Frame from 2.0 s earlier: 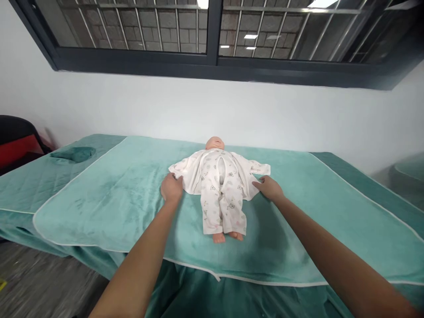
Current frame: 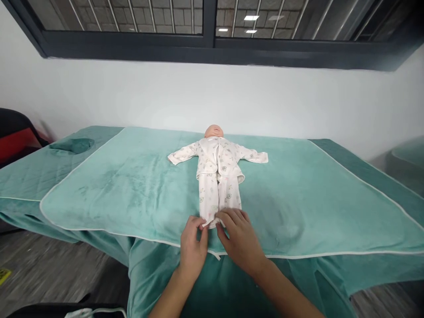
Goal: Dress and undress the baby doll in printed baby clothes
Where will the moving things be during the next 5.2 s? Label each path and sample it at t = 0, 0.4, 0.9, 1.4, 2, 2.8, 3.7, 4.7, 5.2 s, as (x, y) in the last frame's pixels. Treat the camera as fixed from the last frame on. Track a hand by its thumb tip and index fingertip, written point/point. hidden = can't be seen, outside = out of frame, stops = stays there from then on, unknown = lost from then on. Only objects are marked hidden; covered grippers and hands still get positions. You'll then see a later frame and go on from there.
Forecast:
cream printed baby shirt: (219, 156) (219, 156) (219, 156) (219, 156) (216, 159) (213, 165) stops
cream printed baby pants: (219, 196) (217, 197) (218, 197) (220, 200) (219, 208) stops
left hand: (204, 224)/(207, 223) (204, 225)/(209, 225) (220, 226)/(223, 216) (226, 227)/(229, 226) (199, 155)/(199, 155) (196, 137)/(200, 137) (212, 132)/(214, 135) (214, 134)/(215, 132) (210, 137)/(214, 134)
right hand: (220, 223)/(214, 220) (218, 226)/(215, 230) (238, 224)/(238, 216) (253, 229)/(249, 227) (231, 150)/(231, 152) (215, 133)/(215, 138) (216, 132)/(214, 135) (212, 139)/(212, 136) (216, 136)/(215, 135)

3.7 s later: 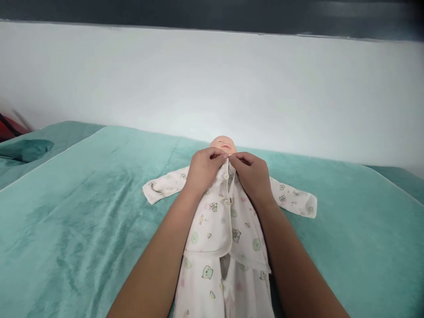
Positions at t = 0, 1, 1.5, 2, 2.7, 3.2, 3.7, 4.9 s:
left hand: (226, 156)/(228, 161) (229, 161)/(231, 155) (221, 166)/(228, 159) (221, 163)/(227, 161) (225, 162)/(224, 166) (219, 162)/(218, 164) (225, 178)/(224, 181) (230, 174)/(225, 173)
right hand: (232, 158)/(228, 161) (224, 170)/(225, 164) (232, 164)/(230, 162) (234, 165)/(228, 163) (233, 166)/(229, 168) (233, 162)/(234, 167) (232, 184)/(243, 192) (225, 180)/(229, 176)

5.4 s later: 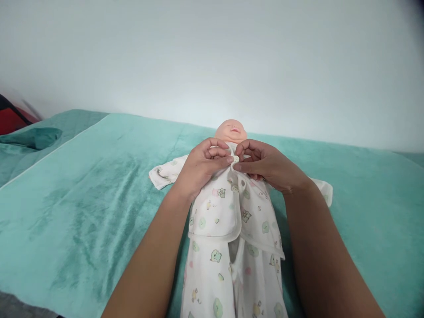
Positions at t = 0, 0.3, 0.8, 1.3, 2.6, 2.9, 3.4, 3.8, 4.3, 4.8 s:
left hand: (236, 160)/(228, 151) (234, 157)/(231, 155) (235, 189)/(233, 192) (246, 187)/(239, 192) (248, 185)/(243, 180) (249, 185)/(241, 179) (242, 190)/(242, 183) (236, 189)/(241, 181) (247, 177)/(238, 191) (235, 163)/(234, 175)
right hand: (234, 169)/(238, 159) (236, 155)/(241, 158) (234, 188)/(252, 201) (249, 186)/(252, 188) (242, 193)/(248, 190) (241, 193)/(249, 192) (239, 197)/(248, 193) (240, 196)/(249, 192) (245, 185)/(248, 191) (266, 165)/(267, 169)

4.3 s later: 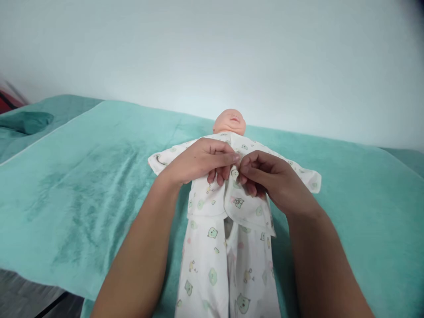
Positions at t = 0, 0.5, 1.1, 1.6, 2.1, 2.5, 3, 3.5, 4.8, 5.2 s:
cream printed baby shirt: (230, 183) (229, 182) (228, 182) (228, 177) (228, 178) (229, 178) (230, 177) (231, 176) (232, 157) (232, 157)
cream printed baby pants: (228, 268) (228, 268) (228, 268) (228, 268) (228, 268) (228, 268) (228, 268) (228, 268) (234, 241) (238, 268)
left hand: (243, 159)/(235, 172) (232, 145)/(231, 158) (231, 144)/(232, 157) (172, 167)/(176, 150) (144, 164)/(152, 151) (153, 153)/(150, 148) (141, 159)/(143, 148) (144, 161)/(149, 153) (219, 194)/(208, 173) (211, 273)/(201, 232)
right hand: (241, 167)/(243, 174) (261, 150)/(262, 154) (240, 155)/(239, 141) unknown

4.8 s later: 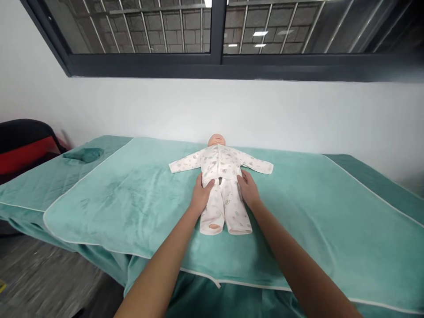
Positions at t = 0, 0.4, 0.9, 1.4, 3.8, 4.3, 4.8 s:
white baby garment with teal print: hidden hidden hidden hidden outside (248, 206) (282, 194)
left hand: (214, 180)/(207, 171) (212, 216)/(206, 201) (216, 229)/(222, 221) (230, 248)/(237, 230) outside (185, 232)/(182, 219) (208, 157)/(209, 155)
right hand: (238, 176)/(239, 169) (246, 222)/(241, 209) (240, 312)/(233, 293) outside/(221, 313) outside (253, 209)/(249, 190) (287, 178)/(293, 168)

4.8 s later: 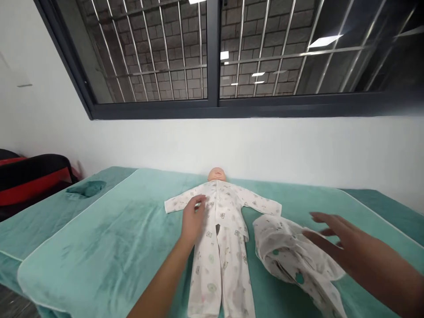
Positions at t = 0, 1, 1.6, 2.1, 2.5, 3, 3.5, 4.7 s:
white baby garment with teal print: (298, 259) (277, 229) stops
left hand: (204, 201)/(207, 198) (212, 186)/(217, 181) (212, 186)/(219, 181) (212, 188)/(218, 182) (214, 190)/(218, 189) (214, 189)/(219, 189) (213, 190)/(218, 188) (214, 190)/(215, 190)
right hand: (301, 237)/(307, 221) (222, 184)/(220, 184) (218, 185)/(220, 187) (221, 182)/(222, 184) (222, 187)/(219, 181) (219, 190)/(219, 189) stops

